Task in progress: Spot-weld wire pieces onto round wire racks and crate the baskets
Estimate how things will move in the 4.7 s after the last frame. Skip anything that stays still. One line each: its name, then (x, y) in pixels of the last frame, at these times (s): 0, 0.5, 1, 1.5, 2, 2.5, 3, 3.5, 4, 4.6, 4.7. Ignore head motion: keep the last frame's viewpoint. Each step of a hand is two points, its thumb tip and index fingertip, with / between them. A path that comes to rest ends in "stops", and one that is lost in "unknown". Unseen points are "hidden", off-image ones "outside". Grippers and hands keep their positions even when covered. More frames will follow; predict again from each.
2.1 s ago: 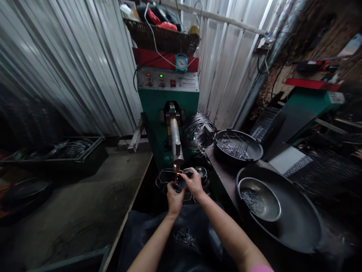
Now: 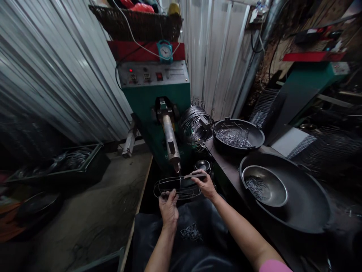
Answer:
round wire rack basket: (178, 187) (177, 189) (176, 187) (177, 182) (179, 182) (180, 180) (182, 184) (176, 182) (181, 184) (184, 183) (185, 182)
small dark flat plate: (195, 177) (192, 182) (192, 181) (188, 172) (199, 167) (205, 175) (201, 178) (189, 172) (203, 173) (203, 179) (199, 178)
left hand: (175, 190)/(166, 193) (174, 191)/(166, 195) (172, 191)/(164, 193) (172, 184)/(165, 187) (177, 187)/(167, 185) (188, 184)/(168, 184) (183, 187)/(171, 188) (175, 183)/(170, 184) (183, 189)/(172, 183) (196, 190)/(188, 188) (194, 189)/(186, 188)
right hand: (192, 177)/(193, 174) (188, 187)/(189, 183) (188, 183)/(188, 180) (183, 174)/(185, 171) (193, 169)/(194, 166) (207, 175)/(206, 173) (198, 181)/(198, 178) (185, 173)/(187, 171) (198, 172)/(199, 170) (202, 180)/(203, 178) (198, 179)/(199, 176)

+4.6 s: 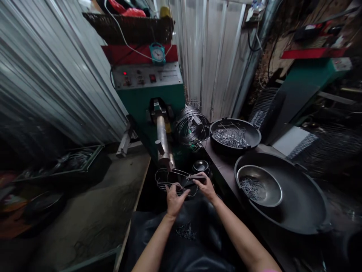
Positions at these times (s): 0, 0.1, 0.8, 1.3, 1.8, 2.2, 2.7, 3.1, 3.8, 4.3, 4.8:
round wire rack basket: (176, 182) (176, 182) (169, 182) (169, 183) (171, 181) (169, 181) (166, 182) (170, 184) (166, 189) (167, 194) (167, 196)
small dark flat plate: (195, 178) (190, 177) (178, 171) (178, 168) (180, 166) (180, 172) (196, 163) (197, 168) (188, 187) (194, 193) (189, 197)
left hand: (188, 189)/(181, 187) (186, 189)/(179, 187) (177, 184)/(171, 184) (176, 183)/(170, 183) (177, 182)/(172, 183) (176, 185)/(169, 185) (167, 186)/(160, 187) (161, 190)/(158, 192) (155, 196)/(150, 197) (156, 201)/(152, 200) (162, 202)/(154, 200)
right hand: (194, 179)/(195, 177) (189, 178)/(190, 176) (176, 172)/(178, 170) (176, 170)/(178, 166) (179, 168)/(182, 165) (182, 172)/(182, 168) (197, 163)/(197, 161) (198, 167)/(197, 165) (195, 192)/(191, 191) (194, 195)/(189, 191) (193, 197)/(186, 193)

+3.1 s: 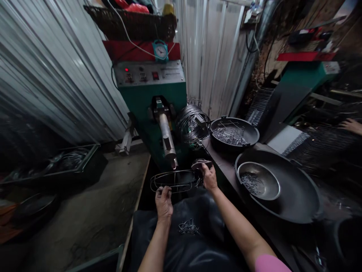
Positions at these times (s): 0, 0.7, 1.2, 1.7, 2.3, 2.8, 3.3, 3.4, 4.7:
round wire rack basket: (175, 181) (171, 186) (173, 191) (173, 193) (174, 180) stops
small dark flat plate: (201, 165) (193, 184) (200, 189) (194, 193) (186, 177) (186, 175) (198, 171) (206, 170) (188, 169)
left hand: (166, 187)/(163, 189) (161, 193)/(155, 194) (162, 198)/(157, 197) (168, 198)/(159, 197) (167, 183)/(160, 182) (168, 180)/(161, 180) (170, 182)/(162, 181) (173, 185)/(163, 182) (175, 178)/(168, 181)
right hand: (203, 164)/(201, 162) (200, 188)/(196, 188) (199, 191)/(195, 187) (198, 194)/(192, 189) (196, 181)/(188, 178) (196, 177)/(187, 175) (198, 172)/(195, 170) (203, 172)/(201, 169) (184, 170)/(185, 168)

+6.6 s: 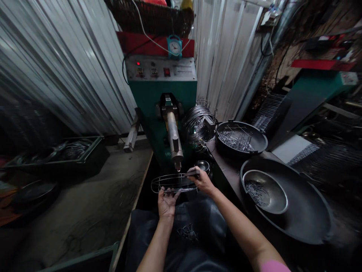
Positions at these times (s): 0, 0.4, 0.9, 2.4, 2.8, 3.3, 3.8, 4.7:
round wire rack basket: (174, 184) (175, 180) (178, 183) (189, 192) (182, 199) (182, 201) (180, 199) (174, 183)
left hand: (163, 188)/(164, 190) (163, 184)/(165, 185) (169, 190)/(167, 189) (187, 194)/(183, 187) (178, 194)/(176, 190) (179, 196)/(177, 192) (181, 196)/(177, 190) (181, 186)/(175, 179)
right hand: (188, 177)/(188, 174) (185, 170)/(186, 169) unknown

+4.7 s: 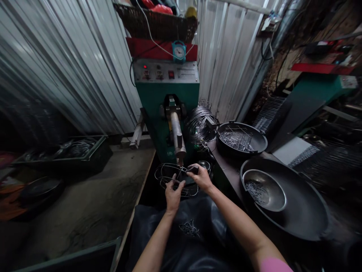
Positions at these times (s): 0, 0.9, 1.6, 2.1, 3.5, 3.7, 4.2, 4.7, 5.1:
round wire rack basket: (177, 180) (183, 178) (179, 176) (180, 176) (182, 174) (180, 174) (170, 176) (165, 188) (172, 189)
small dark flat plate: (192, 171) (216, 176) (294, 255) hidden hidden hidden hidden hidden hidden
small bent wire piece: hidden hidden hidden hidden hidden hidden (203, 221) (214, 225) (214, 231)
left hand: (183, 182)/(178, 176) (184, 177)/(182, 173) (184, 189)/(183, 191) (182, 186)/(187, 188) (185, 188)/(193, 186) (181, 191)/(189, 190) (165, 195)/(168, 198) (158, 215)/(158, 211) (157, 211)/(149, 203)
right hand: (188, 173)/(188, 169) (213, 174)/(213, 172) (286, 239)/(288, 247) (212, 229)/(208, 225) unknown

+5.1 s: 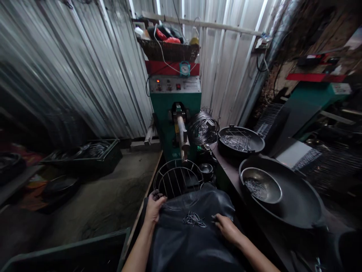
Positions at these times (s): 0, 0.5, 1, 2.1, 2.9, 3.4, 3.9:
round wire rack basket: (178, 180) (174, 174) (176, 177) (175, 160) stops
small bent wire piece: (214, 218) (214, 214) (221, 209) (189, 167) (188, 165) (187, 163) (209, 184)
left hand: (165, 197)/(158, 191) (165, 183)/(156, 178) (163, 184)/(158, 187) (164, 160)/(159, 165) stops
right hand: (217, 224)/(214, 224) (216, 219)/(215, 221) (222, 203)/(220, 206) (190, 169)/(189, 170) (189, 167)/(188, 168) (188, 164)/(187, 165) (209, 183)/(206, 184)

